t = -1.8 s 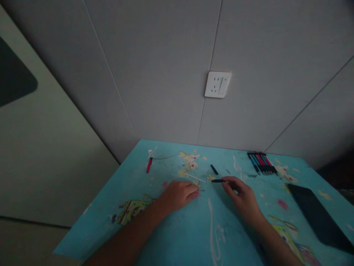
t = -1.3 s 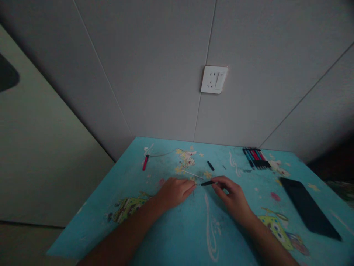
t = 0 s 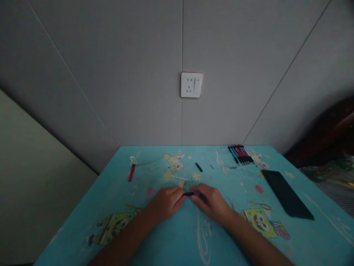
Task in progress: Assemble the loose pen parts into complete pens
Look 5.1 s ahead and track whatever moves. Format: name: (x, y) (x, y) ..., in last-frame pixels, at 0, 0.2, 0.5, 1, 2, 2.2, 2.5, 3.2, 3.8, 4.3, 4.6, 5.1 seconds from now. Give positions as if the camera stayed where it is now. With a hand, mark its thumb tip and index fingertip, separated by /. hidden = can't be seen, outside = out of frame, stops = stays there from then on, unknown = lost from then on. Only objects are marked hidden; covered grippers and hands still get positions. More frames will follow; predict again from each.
left hand: (184, 199)/(185, 198) (186, 201)/(187, 194) (185, 198)/(188, 194) (185, 198)/(184, 198) (186, 200)/(184, 198) (183, 195)/(183, 196) (184, 199)/(190, 188) (184, 199)/(189, 195) (183, 196)/(188, 190) (184, 196)/(186, 194) (181, 195)/(184, 192) (185, 198)/(188, 191)
right hand: (194, 198)/(191, 195) (194, 197)/(194, 199) (194, 197)/(193, 196) (193, 197)/(193, 198) (194, 194)/(196, 202) (192, 197)/(190, 192) (194, 195)/(193, 196) (195, 194)/(196, 204) (194, 197)/(191, 190) (196, 194)/(197, 204) (194, 198)/(192, 197) (204, 184)/(204, 195)

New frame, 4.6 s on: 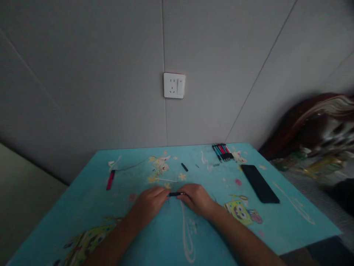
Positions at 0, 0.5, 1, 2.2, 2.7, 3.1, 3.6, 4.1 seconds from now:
black pen grip section: (174, 194) (177, 196) (174, 190) (174, 189) (174, 189) (174, 187) (176, 190) (177, 189)
left hand: (168, 197)/(171, 194) (172, 200)/(175, 192) (170, 195)/(172, 190) stops
right hand: (180, 198)/(179, 197) (190, 183)/(190, 194) (219, 165)/(217, 162) (183, 188)/(181, 186) (182, 189)/(179, 188) (183, 191)/(181, 183) (182, 192)/(180, 190) (185, 189)/(183, 195)

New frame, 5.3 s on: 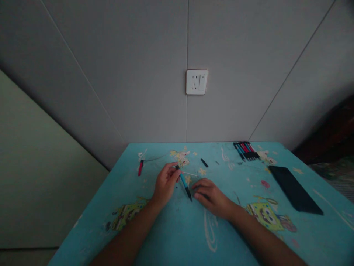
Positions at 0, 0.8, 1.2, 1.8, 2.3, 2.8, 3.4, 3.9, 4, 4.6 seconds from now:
blue pen barrel: (183, 178) (181, 185) (192, 185) (232, 176) (235, 175) (237, 175) (243, 153) (257, 147) stops
black pen grip section: (188, 192) (184, 202) (196, 201) hidden hidden hidden (246, 164) hidden hidden hidden
small silver pen tip: (191, 199) (183, 211) hidden hidden hidden hidden hidden hidden hidden hidden
left hand: (179, 171)/(178, 164) (184, 174)/(183, 166) (190, 184)/(189, 178) (191, 182)/(192, 188) (192, 183)/(192, 189) (192, 183)/(192, 189) (192, 184)/(194, 189) (192, 185)/(193, 191) (191, 184)/(192, 189) (143, 163)/(141, 162)
right hand: (197, 197)/(194, 198) (200, 190)/(196, 191) (194, 195)/(190, 186) (232, 168)/(232, 188) (233, 168)/(231, 186) (235, 168)/(228, 184) (239, 150)/(237, 150) (256, 146)/(259, 145) (254, 147)/(256, 147) (253, 149)/(253, 145)

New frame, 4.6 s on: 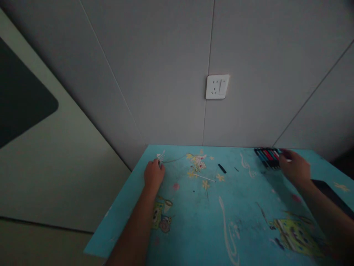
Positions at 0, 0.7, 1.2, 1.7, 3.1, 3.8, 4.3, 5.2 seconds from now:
red pen barrel: (159, 163) (188, 165) (189, 168) (188, 166) (214, 188) (212, 185) (212, 187) (208, 189)
left hand: (162, 164)/(160, 162) (185, 169)/(190, 160) (188, 172)/(192, 163) (185, 166)/(182, 161) (207, 189)/(210, 189) (208, 190)/(213, 189) (209, 193)/(213, 193) (207, 192)/(212, 188)
right hand: (280, 158)/(280, 153) (214, 184)/(212, 181) (216, 185)/(216, 187) (221, 182)/(220, 183) (213, 190)/(210, 187) (212, 189)/(212, 191) (213, 190)/(212, 196) (214, 189)/(210, 195)

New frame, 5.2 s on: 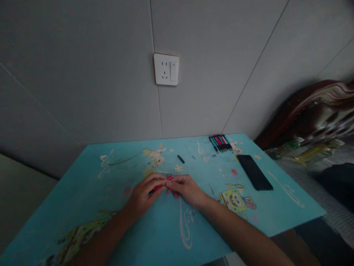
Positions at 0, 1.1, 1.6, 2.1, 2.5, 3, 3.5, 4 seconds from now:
red pen barrel: (163, 185) (164, 184) (163, 184) (161, 181) (146, 167) (143, 171) (137, 173) (135, 170)
left hand: (162, 188)/(167, 183) (160, 190)/(167, 180) (163, 189)/(168, 181) (163, 183)/(168, 178) (148, 168)/(151, 165) (143, 169)/(143, 161) (138, 166)/(137, 166) (135, 166)/(134, 161)
right hand: (168, 183)/(166, 190) (171, 183)/(169, 184) (171, 184)/(167, 184) (172, 182)/(166, 179) (175, 175)/(174, 174) (177, 173)/(177, 175) stops

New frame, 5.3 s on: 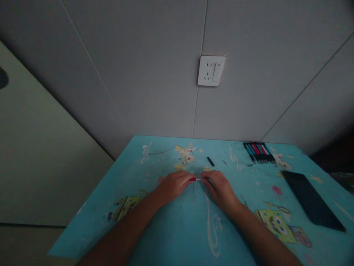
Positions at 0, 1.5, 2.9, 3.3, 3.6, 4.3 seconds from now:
black pen grip section: (211, 161) (211, 161) (211, 161) (211, 161) (211, 161) (204, 174)
white pen refill: (199, 180) (194, 175) (195, 178) (194, 180) (193, 176) (192, 175)
left hand: (192, 182)/(198, 179) (188, 177)/(189, 178) (190, 181)/(191, 181) (191, 182)/(192, 182) (189, 179)/(190, 179) (188, 178)/(189, 179)
right hand: (206, 180)/(201, 176) (217, 170)/(213, 169) (205, 180)/(200, 179) (204, 180)/(201, 173) (212, 165)/(212, 160) (211, 174)/(205, 173)

